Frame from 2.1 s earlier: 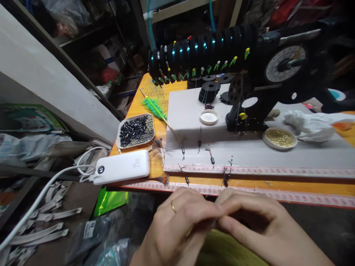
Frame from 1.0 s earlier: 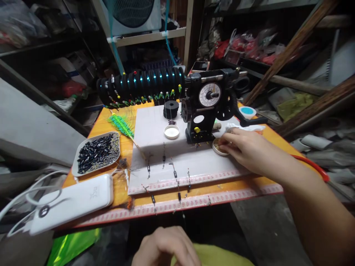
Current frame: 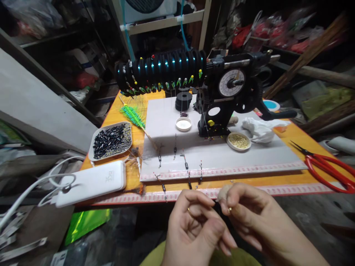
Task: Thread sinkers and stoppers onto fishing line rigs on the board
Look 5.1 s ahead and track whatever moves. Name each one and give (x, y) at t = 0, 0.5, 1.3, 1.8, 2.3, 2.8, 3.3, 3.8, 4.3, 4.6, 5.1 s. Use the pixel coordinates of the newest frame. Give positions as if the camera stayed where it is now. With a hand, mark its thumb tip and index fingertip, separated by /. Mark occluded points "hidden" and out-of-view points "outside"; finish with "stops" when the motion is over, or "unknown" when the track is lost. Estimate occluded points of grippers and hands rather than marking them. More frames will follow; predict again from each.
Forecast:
fishing line rig with black sinker: (190, 185) (189, 186) (188, 187) (189, 186) (197, 194) (200, 201) (207, 202) (205, 204) (201, 202) (224, 220) (195, 190)
tiny brass fitting: (230, 209) (216, 211) hidden hidden hidden (209, 235) hidden hidden hidden hidden hidden
left hand: (222, 219)/(210, 210) (219, 224)/(204, 216) (216, 237)/(198, 220) (218, 258)/(223, 257) (204, 233)/(212, 232) (217, 237)/(202, 228) (213, 246)/(214, 232) (216, 248)/outside (195, 225)/(193, 221) (226, 233)/(230, 212) (222, 219)/(231, 210)
right hand: (227, 203)/(226, 208) (220, 211)/(222, 216) (234, 238)/(225, 235) unknown

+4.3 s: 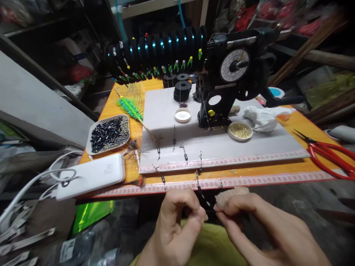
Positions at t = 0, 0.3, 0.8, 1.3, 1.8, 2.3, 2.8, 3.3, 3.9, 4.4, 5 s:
fishing line rig with black sinker: (201, 192) (224, 208) (195, 180) (187, 178) (191, 179) (194, 179) (193, 174) (187, 175) (186, 176) (185, 172) (189, 173)
tiny brass fitting: hidden hidden hidden (207, 197) (214, 205) (213, 203) (215, 200) (217, 197) (206, 196) hidden hidden
left hand: (195, 214)/(192, 211) (226, 221)/(231, 201) (222, 208)/(231, 199) (203, 200)/(206, 206) (209, 202)/(208, 198) (203, 207)/(209, 207) (228, 229)/(221, 192) (202, 197)/(212, 200) (194, 196)/(201, 204) (197, 193)/(203, 198) (196, 190)/(199, 196)
right hand: (228, 217)/(227, 219) (242, 220)/(249, 221) (237, 206)/(243, 207) (225, 194)/(241, 194) (224, 195)/(241, 192) (219, 200)/(228, 198) (219, 197)/(234, 193) (221, 198)/(231, 184) (236, 199)/(229, 199) (224, 210)/(216, 211) (233, 198)/(237, 191)

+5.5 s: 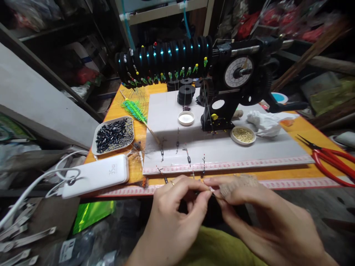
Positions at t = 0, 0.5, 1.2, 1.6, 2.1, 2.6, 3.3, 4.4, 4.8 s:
fishing line rig with black sinker: (193, 174) (197, 177) (203, 181) (191, 173) (203, 188) (192, 177) (191, 180) (201, 188) (195, 187)
tiny brass fitting: hidden (213, 193) (206, 189) hidden hidden hidden (204, 200) (207, 209) (204, 206)
left hand: (205, 195)/(210, 198) (209, 196)/(212, 196) (213, 191)/(203, 195) (206, 197)/(212, 195) (203, 197)/(203, 197) (204, 198)/(205, 202) (200, 205)/(204, 200) (204, 211)/(204, 210) (203, 210)/(202, 210)
right hand: (225, 202)/(225, 206) (224, 201)/(230, 199) (217, 195)/(212, 196) (220, 196)/(219, 203) (215, 192)/(209, 195) (215, 198)/(209, 199) (217, 201)/(216, 208) (218, 211)/(209, 207) (216, 208)/(209, 210)

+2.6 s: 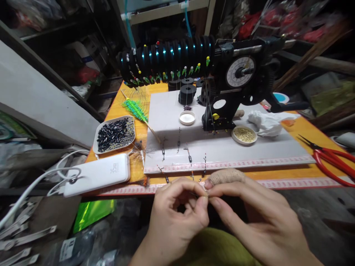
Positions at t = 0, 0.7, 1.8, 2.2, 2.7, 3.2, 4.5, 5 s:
fishing line rig with black sinker: (193, 176) (192, 179) (202, 186) (196, 186) (205, 185) (193, 178) (195, 178) (199, 178)
tiny brass fitting: hidden (206, 199) (209, 208) (205, 205) hidden hidden hidden hidden
left hand: (206, 197)/(206, 201) (202, 204)/(205, 199) (206, 209)/(206, 208) (205, 209)/(204, 209) (199, 190)/(209, 188) (193, 192)/(198, 193) (193, 184)/(196, 187) (193, 185)/(197, 188)
right hand: (216, 197)/(211, 198) (219, 200)/(218, 206) (220, 210)/(211, 205) (218, 206)/(211, 209) (214, 187)/(212, 189) (211, 187)/(210, 189) (220, 184)/(219, 187) (227, 186)/(225, 188)

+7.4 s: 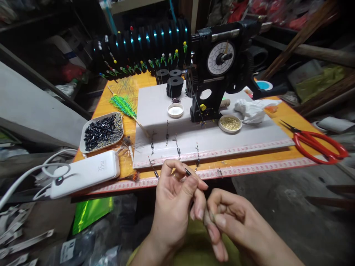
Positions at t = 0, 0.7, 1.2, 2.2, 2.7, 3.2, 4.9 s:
red-handled pliers: (308, 142) (308, 142) (308, 142) (308, 142) (309, 142) (259, 232) (241, 233)
fishing line rig with black sinker: (187, 172) (203, 178) (200, 201) (185, 166) (181, 164) (189, 173) (187, 177)
left hand: (198, 173)/(185, 175) (215, 200)/(219, 201) (206, 200)/(213, 197) (203, 166)/(211, 174) (194, 160)/(206, 169) (204, 170)/(221, 179) (201, 176)/(222, 187)
right hand: (209, 213)/(213, 223) (217, 212)/(223, 222) (216, 211)/(224, 221) (226, 212)/(213, 216) (315, 142)/(317, 136) (248, 251)/(233, 211) (242, 256)/(224, 216)

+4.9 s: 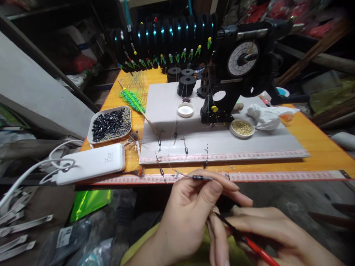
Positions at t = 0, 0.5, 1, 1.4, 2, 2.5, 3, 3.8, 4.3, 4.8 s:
red-handled pliers: (248, 242) (283, 196) (315, 154) stops
fishing line rig with black sinker: (198, 177) (187, 171) (200, 188) (211, 179) (233, 175) (236, 183) (229, 192) (220, 173) (225, 184) (220, 188)
tiny brass fitting: hidden hidden hidden hidden hidden (197, 197) (202, 222) outside hidden hidden
left hand: (213, 178)/(236, 192) (194, 169)/(217, 182) (204, 193)/(225, 216) (196, 235)/(205, 256) (195, 258)/(209, 237) outside/(201, 196) (215, 216)/(222, 216) (212, 254)/outside (222, 263)/outside (227, 203)/(230, 202)

